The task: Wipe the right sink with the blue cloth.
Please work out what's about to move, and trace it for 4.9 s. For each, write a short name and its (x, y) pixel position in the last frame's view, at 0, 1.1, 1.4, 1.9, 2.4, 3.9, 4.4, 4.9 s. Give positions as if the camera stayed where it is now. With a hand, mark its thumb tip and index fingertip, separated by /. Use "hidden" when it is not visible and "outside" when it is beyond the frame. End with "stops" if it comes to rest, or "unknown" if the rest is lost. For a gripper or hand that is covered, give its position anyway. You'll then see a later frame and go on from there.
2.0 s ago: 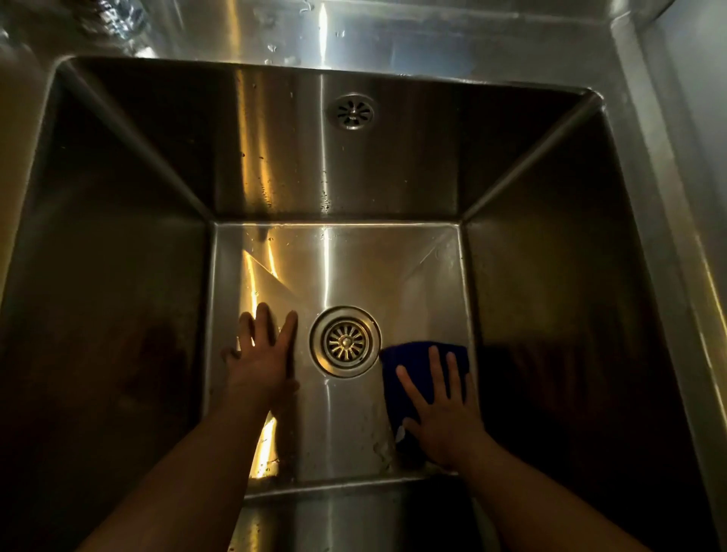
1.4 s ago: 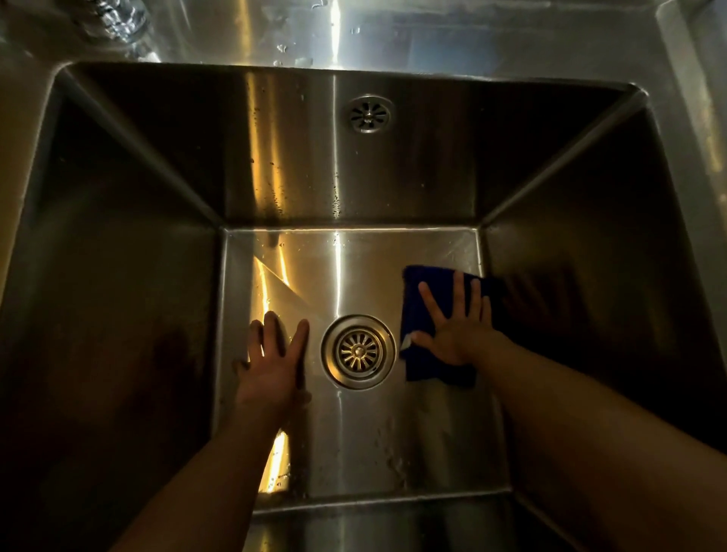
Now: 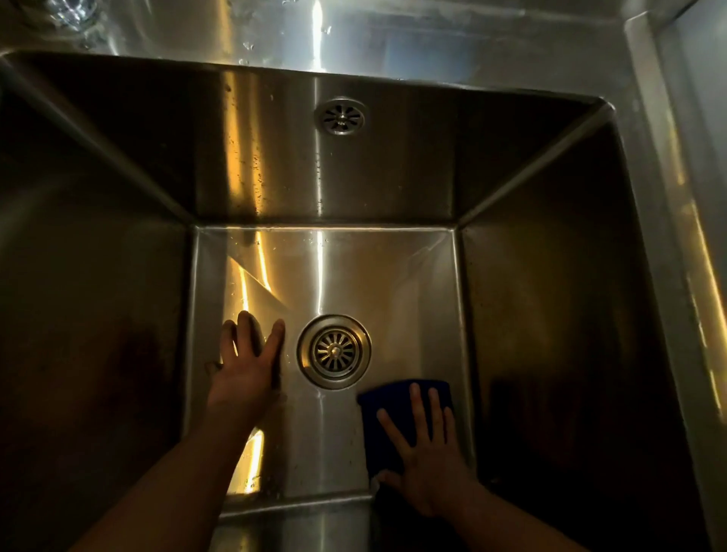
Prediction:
blue cloth: (408, 436) (418, 354) (420, 426) (417, 441) (417, 441) (250, 420) (253, 442) (242, 306)
left hand: (283, 394)/(279, 318) (280, 390)/(281, 317) (281, 389)/(279, 317) (306, 371)/(294, 314) (342, 388)/(339, 337) (295, 428)/(262, 372) (274, 463)/(261, 399) (269, 311)/(251, 258)
right hand: (376, 481)/(394, 397) (385, 379)/(393, 321) (397, 462)/(392, 393) (428, 405)/(420, 366) (429, 357)/(436, 329) (405, 361)/(409, 334) (401, 353)/(406, 320) (388, 342)/(393, 299)

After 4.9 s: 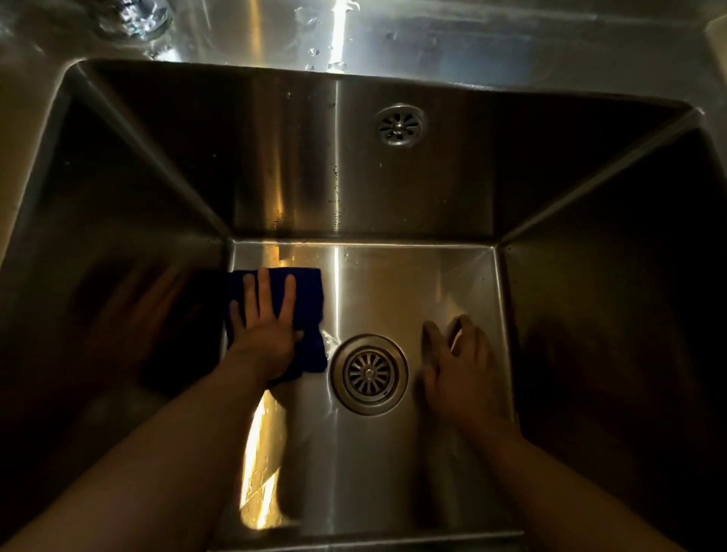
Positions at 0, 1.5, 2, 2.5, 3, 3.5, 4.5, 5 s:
blue cloth: (276, 322) (284, 286) (412, 297) (263, 298) (261, 384) (267, 477) (270, 477) (370, 474)
left hand: (302, 328)/(286, 273) (309, 285)/(300, 244) (432, 307)/(430, 260) (285, 303)/(276, 255) (294, 384)/(276, 329) (299, 498)/(283, 417) (280, 376)/(288, 318) (272, 390)/(289, 317)
right hand: (427, 365)/(431, 319) (427, 386)/(428, 318) (426, 384)/(459, 314) (427, 389)/(454, 317) (426, 392)/(452, 318) (428, 393)/(454, 320) (244, 533)/(224, 489) (376, 525)/(338, 488)

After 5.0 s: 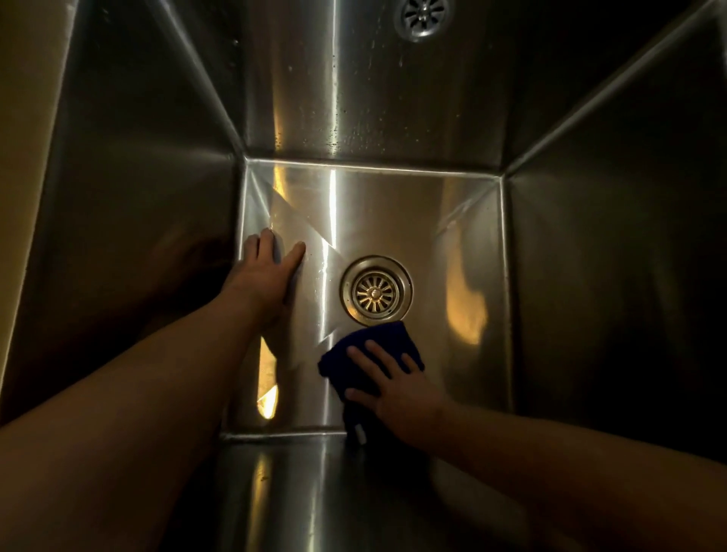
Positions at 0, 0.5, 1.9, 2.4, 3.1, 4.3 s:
blue cloth: (375, 376) (481, 371) (409, 210) (312, 229) (276, 218) (281, 349)
left hand: (284, 303)/(300, 236) (279, 316)/(298, 238) (300, 272)/(283, 206) (319, 223)/(311, 174) (300, 235)/(294, 182) (299, 378)/(294, 309)
right hand: (380, 416)/(345, 387) (482, 401)/(451, 349) (391, 243)/(390, 189) (370, 209)/(367, 178) (444, 260)/(462, 220) (430, 336)/(431, 261)

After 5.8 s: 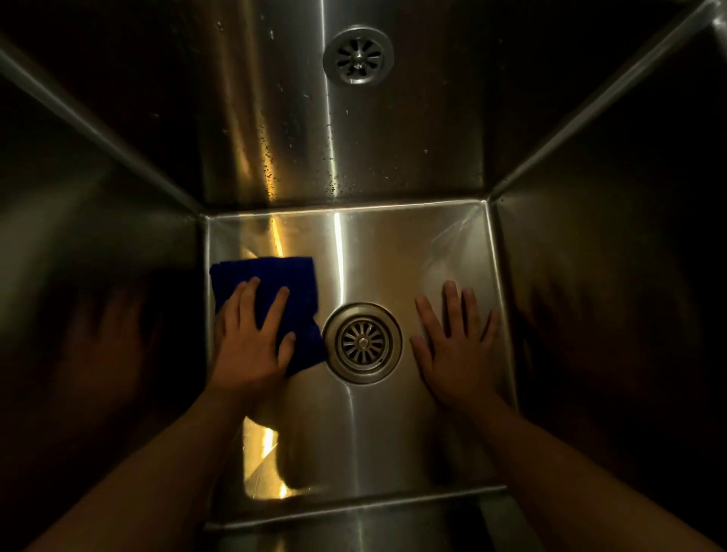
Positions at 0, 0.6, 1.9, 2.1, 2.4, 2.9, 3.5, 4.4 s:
blue cloth: (267, 316) (265, 280) (311, 276) (322, 277) (396, 287) (418, 305) (466, 384) (393, 259)
left hand: (292, 332)/(279, 288) (288, 286)/(274, 244) (285, 334)/(255, 285) (297, 338)/(258, 286) (310, 338)/(283, 290) (312, 334)/(290, 289) (312, 334)/(290, 289) (297, 308)/(273, 273)
right hand: (417, 336)/(425, 298) (417, 336)/(425, 298) (281, 306)/(274, 250) (305, 316)/(297, 262) (382, 319)/(373, 271) (380, 319)/(385, 264) (428, 401)/(435, 347) (347, 261)/(369, 218)

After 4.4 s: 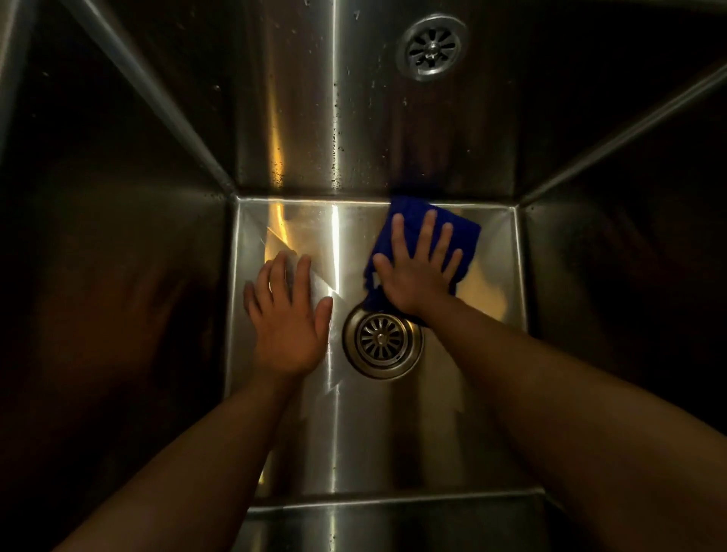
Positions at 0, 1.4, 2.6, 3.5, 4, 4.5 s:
blue cloth: (420, 257) (283, 376) (306, 453) (364, 448) (395, 351) (386, 351)
left hand: (325, 296)/(301, 260) (321, 386)/(299, 327) (298, 424)/(304, 380) (325, 425)/(326, 404) (352, 344)/(333, 273) (315, 380)/(309, 302)
right hand: (375, 254)/(399, 214) (435, 337)/(451, 296) (415, 393)/(411, 373) (379, 421)/(380, 391) (381, 350)/(389, 291) (379, 375)/(361, 333)

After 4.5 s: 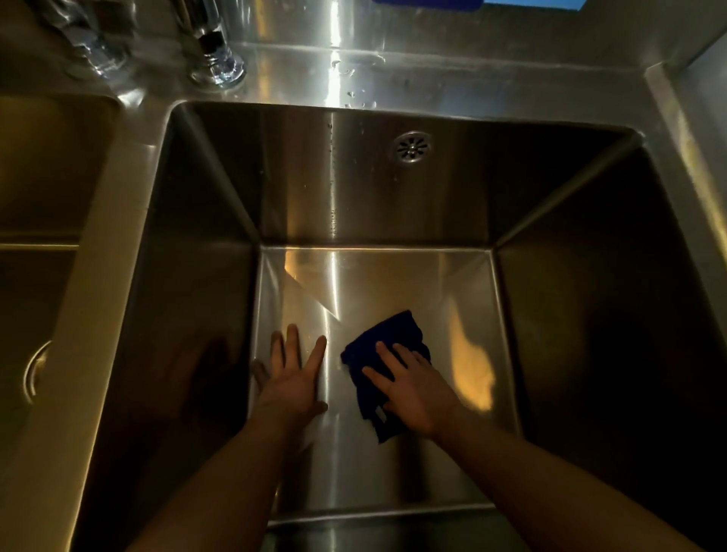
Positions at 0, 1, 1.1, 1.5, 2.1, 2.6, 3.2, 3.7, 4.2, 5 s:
blue cloth: (387, 373) (384, 375) (384, 379) (319, 365) (309, 342) (300, 314) (318, 460) (315, 470) (302, 451) (322, 298)
left hand: (326, 401)/(321, 332) (298, 340)/(282, 315) (299, 336)/(284, 316) (282, 334)/(297, 341) (345, 332)/(324, 296) (337, 313)/(322, 274) (367, 498)/(344, 428) (343, 437)/(339, 411) (345, 460)/(308, 398) (344, 301)/(335, 259)
right hand: (382, 395)/(366, 358) (380, 376)/(376, 368) (382, 369)/(374, 365) (315, 384)/(306, 346) (442, 344)/(444, 320) (433, 345)/(444, 313) (446, 377)/(466, 340) (453, 372)/(475, 338) (438, 374)/(450, 344) (433, 362)/(439, 327)

